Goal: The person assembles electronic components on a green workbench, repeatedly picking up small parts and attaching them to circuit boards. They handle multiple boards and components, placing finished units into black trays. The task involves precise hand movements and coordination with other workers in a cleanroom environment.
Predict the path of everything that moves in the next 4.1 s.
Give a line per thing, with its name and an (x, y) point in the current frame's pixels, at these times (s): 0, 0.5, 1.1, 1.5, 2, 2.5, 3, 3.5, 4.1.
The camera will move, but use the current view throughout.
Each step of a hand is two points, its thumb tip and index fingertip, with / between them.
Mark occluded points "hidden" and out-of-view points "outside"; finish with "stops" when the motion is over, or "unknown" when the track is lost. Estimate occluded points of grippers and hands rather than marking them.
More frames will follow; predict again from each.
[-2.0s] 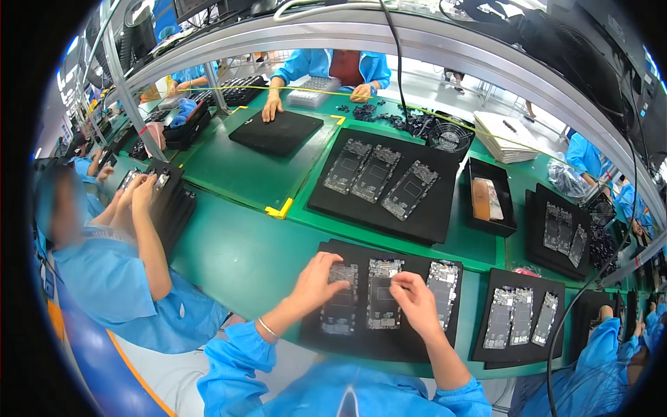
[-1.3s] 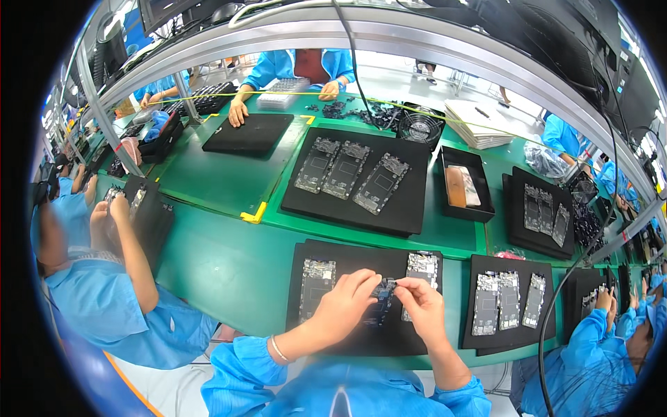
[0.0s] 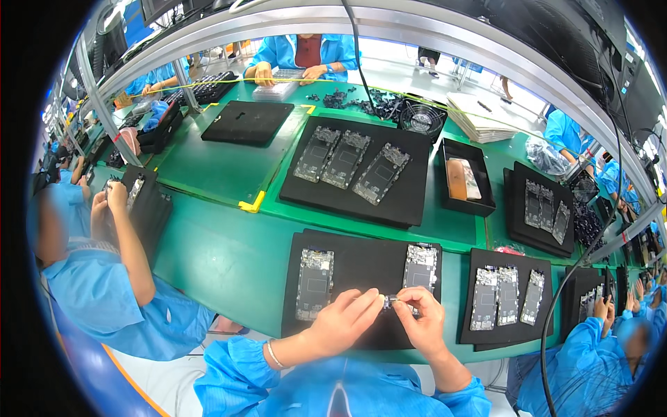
phone frame with circuit board: (385, 304) (387, 306) (384, 306) (378, 275) (378, 275) (378, 275) (378, 275) (378, 275) (361, 295)
phone frame with circuit board: (420, 270) (420, 270) (420, 270) (420, 270) (427, 292) (432, 302) (426, 305) (421, 307) (412, 287)
left hand: (366, 314)/(381, 297) (367, 317)/(383, 299) (372, 310)/(385, 290) (418, 268)/(419, 232) (411, 294)/(421, 270) (408, 309)/(422, 292) (400, 309)/(414, 292) (409, 304)/(418, 278) (356, 285)/(362, 257)
right hand: (395, 303)/(399, 298) (394, 309)/(403, 301) (396, 300)/(401, 294) (442, 270)/(443, 263) (437, 285)/(437, 277) (435, 303)/(439, 296) (433, 306)/(434, 296) (432, 279)/(428, 278) (389, 273)/(388, 272)

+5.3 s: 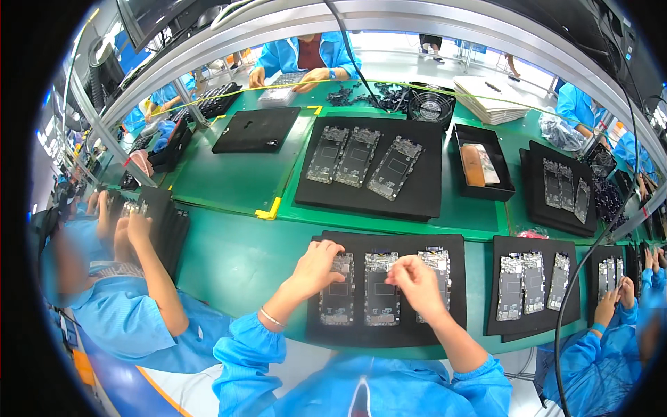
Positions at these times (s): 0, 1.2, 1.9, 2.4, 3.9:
phone frame with circuit board: (337, 290) (338, 290) (460, 302) (524, 314) (524, 314)
phone frame with circuit board: (381, 289) (381, 289) (498, 297) (548, 302) (548, 302)
phone frame with circuit board: (435, 277) (435, 277) (538, 292) (571, 291) (571, 291)
black foam tray: (386, 291) (388, 290) (494, 299) (537, 298) (541, 305)
phone frame with circuit board: hidden hidden (344, 281) (344, 281) (357, 293)
left hand: (339, 281)/(341, 251) (330, 277)/(316, 241) (432, 306)/(425, 282) (500, 323)/(487, 297) (353, 300)/(352, 285)
right hand: (395, 267)/(394, 269) (447, 271)/(446, 270) (550, 289)/(546, 287) (538, 230)/(540, 227) (366, 292)/(369, 286)

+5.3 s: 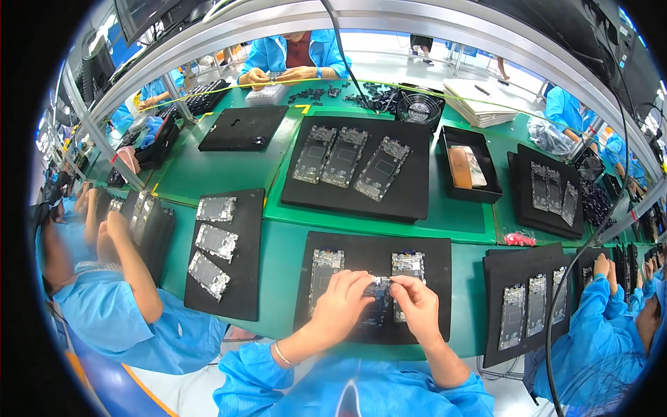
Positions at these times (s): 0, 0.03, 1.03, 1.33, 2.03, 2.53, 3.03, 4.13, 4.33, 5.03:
phone frame with circuit board: (375, 299) (376, 301) (380, 307) (383, 310) (389, 316) (389, 315) (370, 285) stops
phone frame with circuit board: (407, 273) (407, 273) (407, 273) (407, 273) (407, 273) (407, 273) (407, 273) (424, 306) (421, 311) (420, 315)
left hand: (371, 302)/(370, 278) (371, 303)/(370, 280) (370, 315)/(373, 299) (372, 319)/(377, 305) (374, 322)/(381, 311) (374, 322)/(381, 309) (410, 278)/(410, 248) (408, 315)/(422, 298) (401, 321)/(419, 306) (401, 322)/(413, 313)
right hand: (393, 288)/(392, 279) (393, 291)/(392, 281) (389, 305)/(395, 300) (391, 308)/(396, 304) (396, 317)/(403, 309) (395, 310)/(401, 303) (434, 268)/(434, 260) (428, 306)/(435, 302) (424, 313)/(432, 309) (422, 318)/(431, 315)

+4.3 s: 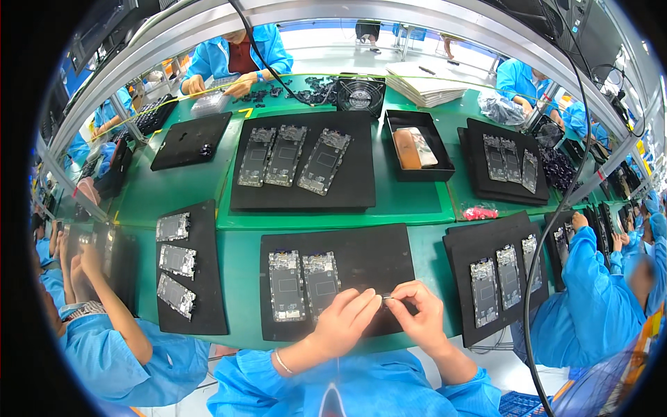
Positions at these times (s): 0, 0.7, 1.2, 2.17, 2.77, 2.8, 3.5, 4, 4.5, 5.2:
phone frame with circuit board: (286, 285) (286, 285) (286, 285) (286, 285) (286, 285) (286, 285) (286, 285) (291, 288) (281, 300) (282, 297)
phone frame with circuit board: (321, 283) (321, 283) (321, 283) (321, 283) (325, 294) (323, 295) (319, 299) (323, 296) stops
phone frame with circuit board: (382, 301) (380, 307) (377, 306) (369, 307) (374, 290) stops
left hand: (366, 314)/(379, 297) (366, 315)/(374, 305) (364, 313)/(371, 303) (363, 309)/(360, 292) (325, 284)/(325, 255) (324, 285)/(325, 256) (319, 289)/(318, 262) (300, 276)/(294, 240) (278, 288)/(273, 261) (280, 285)/(277, 260)
right hand: (387, 302)/(394, 298) (385, 308)/(394, 304) (383, 310)/(392, 302) (379, 291)/(377, 287) (368, 270)/(368, 270) (360, 269)/(359, 270) (333, 269)/(332, 267) (366, 256)/(365, 258) (291, 263)/(292, 264) (308, 263)/(307, 265)

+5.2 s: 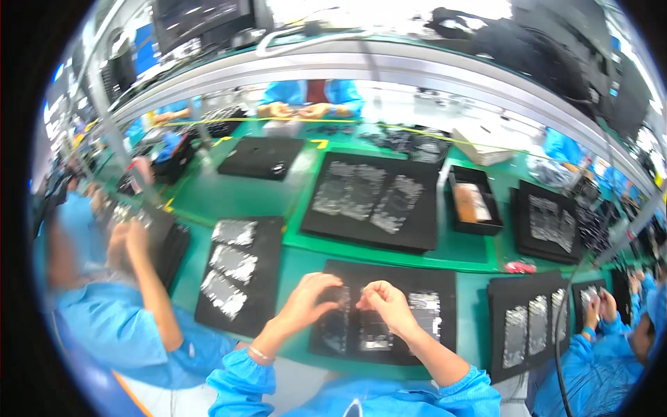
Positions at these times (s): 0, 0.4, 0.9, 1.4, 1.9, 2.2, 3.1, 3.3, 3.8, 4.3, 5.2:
phone frame with circuit board: (335, 318) (339, 317) (339, 317) (333, 319) (508, 312) (516, 310) (516, 317) stops
phone frame with circuit board: (375, 327) (375, 327) (375, 327) (372, 325) (530, 311) (536, 306) (538, 311) stops
phone frame with circuit board: (424, 320) (424, 320) (424, 320) (431, 330) (556, 308) (559, 299) (560, 305) stops
black foam tray: (384, 313) (384, 313) (382, 312) (390, 321) (531, 310) (531, 302) (531, 310) stops
stack of black foam trays: (240, 273) (240, 273) (240, 273) (240, 273) (240, 273) (240, 273) (234, 280) (244, 272) (238, 281) (348, 313) (372, 310)
phone frame with circuit board: hidden hidden hidden hidden hidden (132, 204) (231, 246) (242, 241) (239, 245) (308, 294) (329, 305)
phone frame with circuit board: hidden hidden hidden hidden hidden (137, 224) (220, 275) (229, 268) (231, 275) (338, 318) (365, 308)
phone frame with circuit board: hidden hidden hidden hidden hidden (142, 247) (214, 308) (218, 299) (221, 307) (371, 344) (402, 312)
left hand: (336, 307)/(339, 283) (339, 305)/(343, 280) (322, 322)/(312, 305) (300, 318)/(304, 310) (499, 321)/(489, 308) (494, 322)/(489, 309) (209, 289)/(199, 277) (201, 274)/(194, 277) (200, 287)/(199, 297) (332, 356)/(341, 365) (336, 293)/(333, 271)
right hand: (366, 291)/(364, 293) (510, 257)/(514, 257) (462, 321)/(468, 310) (460, 320)/(457, 322) (569, 295)/(568, 296) (571, 291)/(572, 291) (283, 317)/(289, 313) (272, 311)/(283, 307) (265, 311)/(278, 308) (399, 283)/(394, 283) (385, 309)/(395, 285)

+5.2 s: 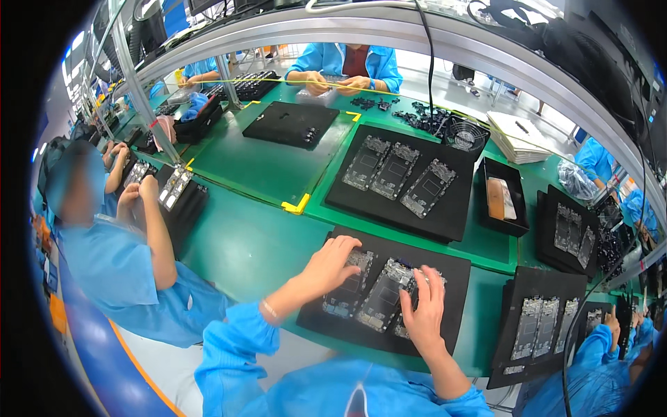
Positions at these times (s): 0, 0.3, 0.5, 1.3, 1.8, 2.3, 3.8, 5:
phone frame with circuit board: (348, 283) (356, 290) (359, 292) (360, 299) (348, 277) stops
phone frame with circuit board: (415, 308) (415, 308) (415, 308) (415, 308) (415, 308) (415, 308) (425, 305) (430, 324)
left hand: (356, 271)/(357, 248) (352, 290)/(351, 264) (353, 298)/(353, 277) (348, 304)/(353, 289) (392, 285)/(399, 247) (386, 304)/(391, 278) (427, 299)/(437, 274) (415, 327)/(427, 312)
right hand: (403, 295)/(418, 272) (376, 280)/(374, 273) (374, 294)/(374, 283) (367, 298)/(370, 292) (428, 287)/(428, 282) (407, 295)/(407, 287) (453, 290)/(448, 285) (441, 323)/(443, 316)

